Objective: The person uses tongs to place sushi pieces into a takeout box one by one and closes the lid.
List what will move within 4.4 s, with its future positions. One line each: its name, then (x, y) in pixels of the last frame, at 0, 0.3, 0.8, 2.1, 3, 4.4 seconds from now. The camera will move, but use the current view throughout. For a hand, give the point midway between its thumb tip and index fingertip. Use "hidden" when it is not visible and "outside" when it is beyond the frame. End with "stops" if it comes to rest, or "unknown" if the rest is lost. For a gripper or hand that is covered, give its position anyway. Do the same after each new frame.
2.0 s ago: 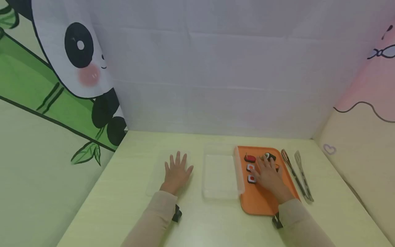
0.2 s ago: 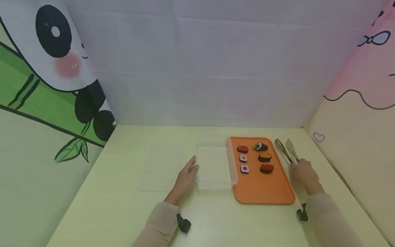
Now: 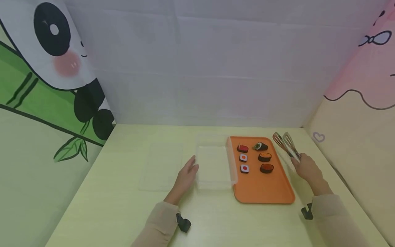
metal tongs: (293, 151) (280, 144) (266, 149) (256, 142) (241, 144) (261, 159)
red-topped sushi with green sprig: (243, 148) (243, 148) (243, 148) (239, 138) (223, 150) (223, 150)
right hand: (289, 159) (280, 153) (266, 154) (259, 145) (245, 150) (264, 166)

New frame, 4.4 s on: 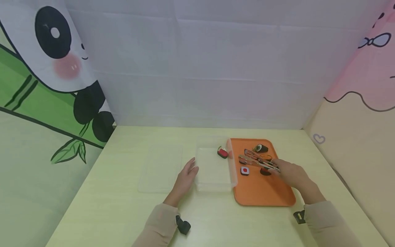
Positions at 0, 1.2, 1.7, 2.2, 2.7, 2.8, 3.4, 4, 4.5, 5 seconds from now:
metal tongs: (260, 161) (260, 158) (251, 154) (244, 158) (258, 158) (261, 161) (262, 174) (263, 167) (250, 155) (241, 155)
square maki with orange-red center: (243, 160) (243, 150) (233, 148) (227, 153) (222, 171) stops
square maki with crimson center: (245, 171) (245, 171) (245, 171) (245, 171) (245, 171) (245, 171) (245, 171) (245, 162) (233, 150) (225, 151)
right hand: (264, 169) (265, 167) (256, 161) (251, 166) (263, 169) (265, 171) (266, 181) (268, 176) (255, 163) (247, 162)

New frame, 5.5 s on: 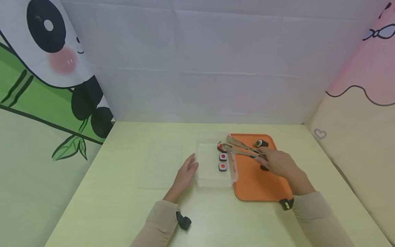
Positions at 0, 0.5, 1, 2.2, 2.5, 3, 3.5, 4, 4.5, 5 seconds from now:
metal tongs: (244, 149) (267, 144) (279, 143) (274, 143) (266, 138) (238, 139) (223, 143) (220, 145) (245, 138) (274, 147)
cone-shaped hand roll sushi: (261, 143) (261, 143) (261, 143) (260, 141) (251, 135) (222, 138) (208, 144) (207, 148) (206, 153) (206, 153)
right hand: (250, 157) (270, 153) (284, 150) (278, 149) (271, 145) (245, 142) (229, 145) (227, 148) (251, 143) (279, 152)

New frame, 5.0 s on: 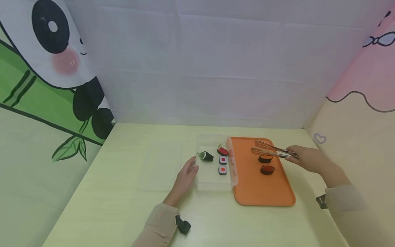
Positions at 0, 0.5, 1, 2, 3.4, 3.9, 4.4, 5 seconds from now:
metal tongs: (275, 151) (285, 157) (280, 158) (249, 145) (236, 153) (267, 153) (286, 163) (286, 170)
orange roe gunkan sushi: (265, 159) (265, 159) (262, 157) (229, 146) (205, 164) stops
right hand: (279, 157) (289, 163) (285, 163) (255, 151) (242, 157) (273, 158) (290, 168) (291, 176)

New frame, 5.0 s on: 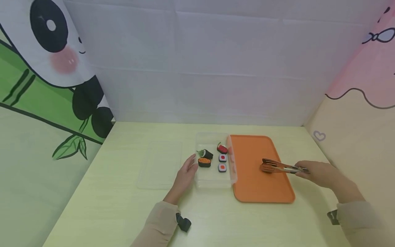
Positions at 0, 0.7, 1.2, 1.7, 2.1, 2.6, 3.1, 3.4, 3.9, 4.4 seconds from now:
metal tongs: (285, 167) (276, 159) (253, 154) (227, 160) (219, 164) (220, 163) (241, 150) (254, 146) (278, 145) (289, 153)
red roe gunkan sushi: (267, 167) (258, 158) (235, 153) (212, 161) (205, 168) stops
right hand: (289, 173) (282, 165) (259, 158) (235, 162) (227, 166) (229, 164) (245, 155) (258, 153) (277, 154) (286, 160)

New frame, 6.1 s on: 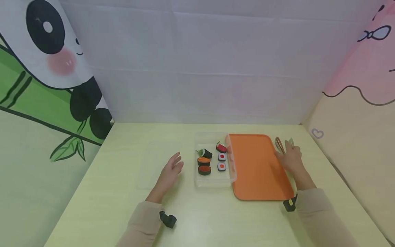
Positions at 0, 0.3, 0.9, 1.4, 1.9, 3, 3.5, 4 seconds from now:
clear plastic lid: (159, 165) (159, 165) (159, 165) (159, 165) (160, 165) (165, 151) (190, 142) (214, 137)
left hand: (176, 157) (163, 154) (142, 151) (137, 157) (141, 162) (142, 149) (168, 143) (188, 134)
right hand: (273, 145) (242, 134) (189, 138) (170, 150) (168, 160) (172, 146) (200, 140) (226, 134)

